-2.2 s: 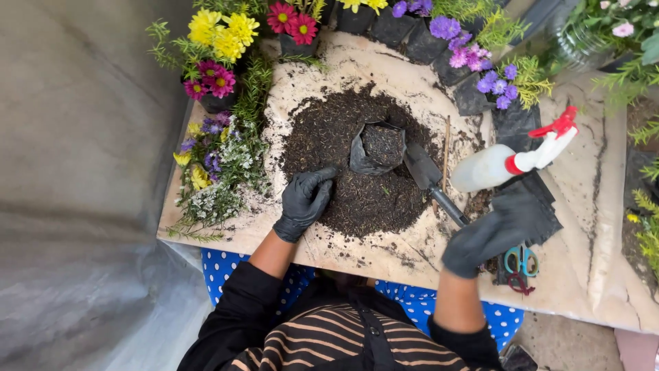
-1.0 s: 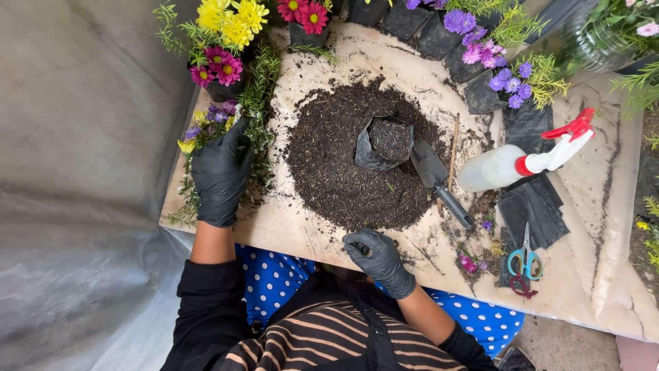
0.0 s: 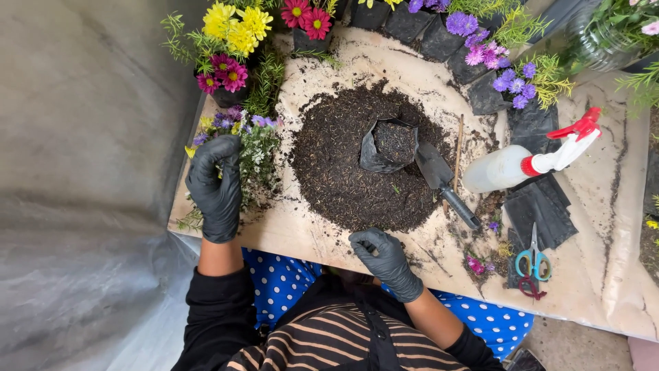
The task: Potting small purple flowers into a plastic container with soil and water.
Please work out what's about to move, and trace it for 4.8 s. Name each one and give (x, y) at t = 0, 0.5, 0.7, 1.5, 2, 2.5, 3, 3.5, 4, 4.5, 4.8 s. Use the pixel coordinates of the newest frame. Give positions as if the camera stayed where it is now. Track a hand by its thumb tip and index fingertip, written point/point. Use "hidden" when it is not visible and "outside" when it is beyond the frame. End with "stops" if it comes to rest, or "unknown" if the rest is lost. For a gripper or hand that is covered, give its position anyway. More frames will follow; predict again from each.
small purple flower sprig: (250, 127) (365, 189) (382, 175) (391, 194) (412, 203) (321, 154) (322, 149) (332, 146) (343, 146) (460, 155) (490, 132)
left hand: (235, 147)/(235, 144) (325, 195)/(322, 191) (334, 191)/(330, 189) (284, 173)/(264, 161) (385, 221)/(387, 212) (317, 176)/(313, 173) (311, 173)/(310, 170) (322, 173)/(320, 168) (333, 169)/(327, 164) (421, 195)/(414, 174) (423, 233)/(443, 220)
right hand: (352, 241)/(351, 237) (368, 195)/(355, 181) (369, 187)/(362, 183) (369, 201)/(371, 194) (394, 197)/(399, 182) (348, 244)/(326, 232) (354, 244)/(342, 234) (413, 215)/(406, 215) (448, 154)/(446, 151) (439, 158)/(432, 152) (478, 132)/(466, 130)

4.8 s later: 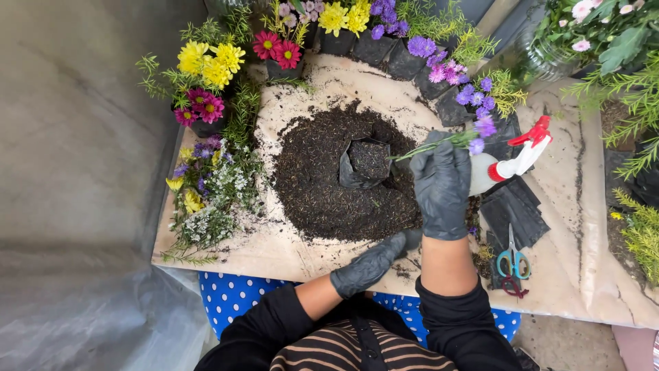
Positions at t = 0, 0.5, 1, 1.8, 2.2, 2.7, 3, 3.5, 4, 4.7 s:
small purple flower sprig: (455, 140) (440, 160) (437, 168) (442, 153) (410, 150) (409, 147) (409, 146) (415, 149) (415, 153) (432, 157)
left hand: (405, 239)/(423, 224) (392, 217)/(385, 178) (395, 197)/(392, 191) (390, 201)/(393, 185) (390, 188)/(390, 176) (387, 185)/(389, 172) (389, 186)/(389, 174) (390, 188)/(386, 175) (395, 188)/(389, 176) (394, 191)/(392, 179)
right hand: (445, 141)/(434, 139) (432, 162)/(419, 159) (422, 172)/(414, 165) (430, 156)/(422, 161) (398, 172)/(403, 151) (409, 154)/(410, 154) (410, 162)/(414, 157) (402, 164)/(416, 164) (405, 164)/(414, 165) (411, 169)/(420, 173)

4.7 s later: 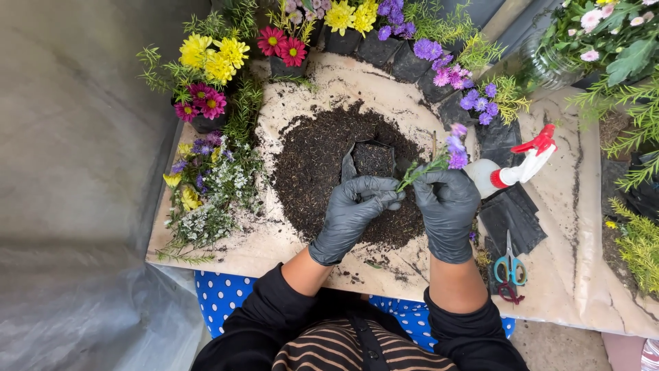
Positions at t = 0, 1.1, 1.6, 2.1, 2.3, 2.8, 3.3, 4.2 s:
small purple flower sprig: (438, 162) (423, 150) (409, 148) (416, 150) (419, 149) (418, 154) (415, 154) (408, 156)
right hand: (415, 173)/(425, 178) (397, 176)/(413, 170) (422, 174)/(420, 169) (410, 174)/(405, 171) (409, 173)/(411, 173) (416, 167)/(418, 165) (420, 163)/(422, 161) (407, 167)/(413, 166)

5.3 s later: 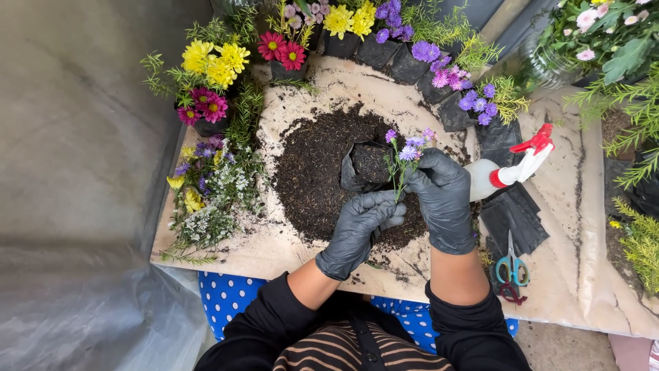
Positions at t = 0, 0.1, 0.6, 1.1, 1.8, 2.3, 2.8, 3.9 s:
small purple flower sprig: (406, 158) (405, 157) (407, 156) (405, 153) (410, 168) (414, 167) (415, 169) (413, 160)
right hand: (406, 165)/(410, 169) (405, 165)/(411, 170) (417, 169)/(423, 169) (414, 172)/(421, 171) (408, 177)/(416, 175) (409, 178)/(420, 174) (412, 175)/(421, 172) (425, 186)/(427, 173)

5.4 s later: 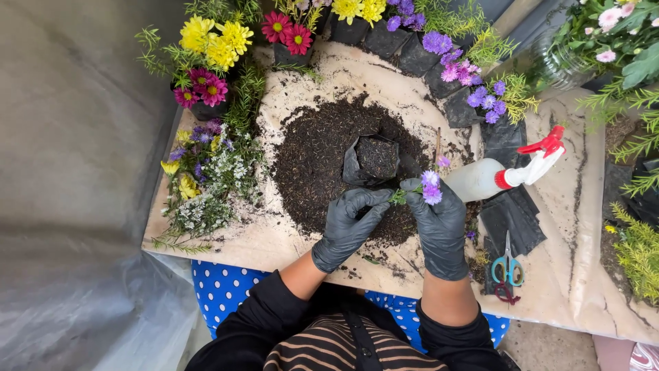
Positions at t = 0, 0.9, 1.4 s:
small purple flower sprig: (422, 189) (413, 119) (402, 126)
left hand: (388, 203)/(387, 194) (388, 134)/(397, 119) (382, 136)/(386, 110)
right hand: (407, 192)/(411, 180) (399, 132)/(407, 122) (387, 134)/(392, 122)

